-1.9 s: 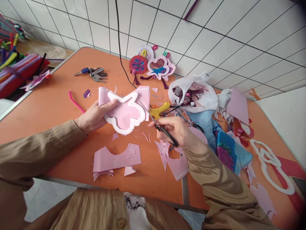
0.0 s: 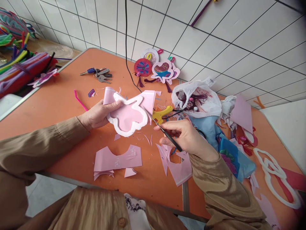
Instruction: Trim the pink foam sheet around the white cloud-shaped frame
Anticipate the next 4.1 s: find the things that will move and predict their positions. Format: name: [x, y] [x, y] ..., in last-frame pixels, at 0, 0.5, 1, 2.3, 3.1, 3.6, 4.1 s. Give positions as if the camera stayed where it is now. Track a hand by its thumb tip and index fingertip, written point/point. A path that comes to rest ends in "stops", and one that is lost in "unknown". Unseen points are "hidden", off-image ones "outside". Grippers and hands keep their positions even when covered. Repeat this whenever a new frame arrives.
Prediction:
white cloud-shaped frame on pink foam sheet: [129, 115] [129, 116] [129, 116] [127, 115] [123, 121] [118, 125] [117, 127]
black-handled scissors: [163, 130] [163, 130] [163, 130] [172, 131] [174, 143] hidden hidden
left hand: [127, 100]/[125, 103] [126, 100]/[125, 103] [126, 101]/[124, 104] [122, 101]/[122, 103] [123, 110]/[122, 110] [123, 117]/[121, 114] [125, 117]/[125, 113]
right hand: [150, 143]/[153, 137] [151, 142]/[155, 137] [152, 145]/[162, 142] [169, 157]/[160, 136] [173, 169]/[166, 147] unknown

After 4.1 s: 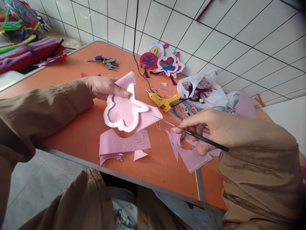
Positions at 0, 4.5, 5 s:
white cloud-shaped frame on pink foam sheet: [124, 109] [131, 105] [132, 105]
left hand: [134, 98]/[133, 94] [142, 99]/[141, 101] [145, 98]/[144, 105]

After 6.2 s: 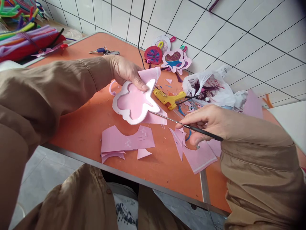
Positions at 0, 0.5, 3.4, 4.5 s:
white cloud-shaped frame on pink foam sheet: [135, 100] [135, 99] [168, 97] [170, 94]
left hand: [143, 90]/[150, 95] [144, 88]/[149, 94] [175, 78]/[164, 85] [181, 71]/[164, 84]
right hand: [183, 141]/[177, 132] [183, 148]/[178, 132] unknown

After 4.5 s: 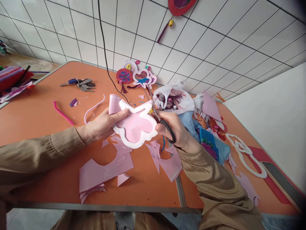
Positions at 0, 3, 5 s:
white cloud-shaped frame on pink foam sheet: [134, 124] [123, 130] [123, 131]
left hand: [136, 109]/[131, 114] [130, 119]/[131, 112] [132, 126]/[129, 126]

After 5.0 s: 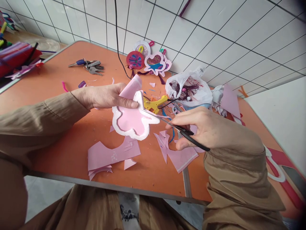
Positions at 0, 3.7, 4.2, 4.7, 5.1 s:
white cloud-shaped frame on pink foam sheet: [132, 116] [129, 116] [128, 117] [126, 115] [124, 116]
black-handled scissors: [177, 127] [175, 126] [175, 125] [187, 113] [182, 98]
left hand: [142, 111]/[139, 111] [140, 113]/[133, 111] [145, 113]/[130, 108] [140, 109]/[127, 105] [136, 115]/[127, 104]
right hand: [166, 146]/[188, 133] [172, 146]/[186, 138] [165, 140]/[184, 137] [171, 130]/[174, 119] [164, 117]/[166, 102]

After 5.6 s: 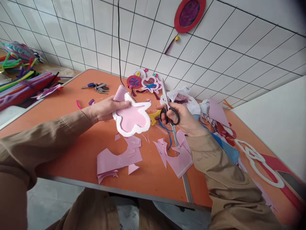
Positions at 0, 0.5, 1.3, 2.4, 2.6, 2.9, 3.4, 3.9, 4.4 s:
white cloud-shaped frame on pink foam sheet: [131, 116] [130, 126] [130, 146] [130, 139] [130, 143] [128, 139] [129, 130] [128, 122] [127, 120]
black-handled scissors: [167, 107] [156, 116] [163, 123] [158, 121] [152, 129] [154, 131] [156, 130] [151, 132] [149, 132]
left hand: [136, 103]/[130, 104] [132, 116]/[126, 118] [135, 140]/[129, 134] [136, 130]/[129, 130] [135, 132]/[130, 132] [133, 130]/[129, 131] [131, 116]/[127, 117] [124, 109]/[126, 112] [123, 108]/[126, 111]
right hand: [162, 111]/[160, 112] [148, 125]/[148, 119] [153, 132]/[153, 130] [145, 133]/[149, 123] [147, 145]/[147, 133] [154, 147]/[157, 142] [149, 130]/[148, 124] [149, 133]/[152, 134] [152, 138]/[146, 129]

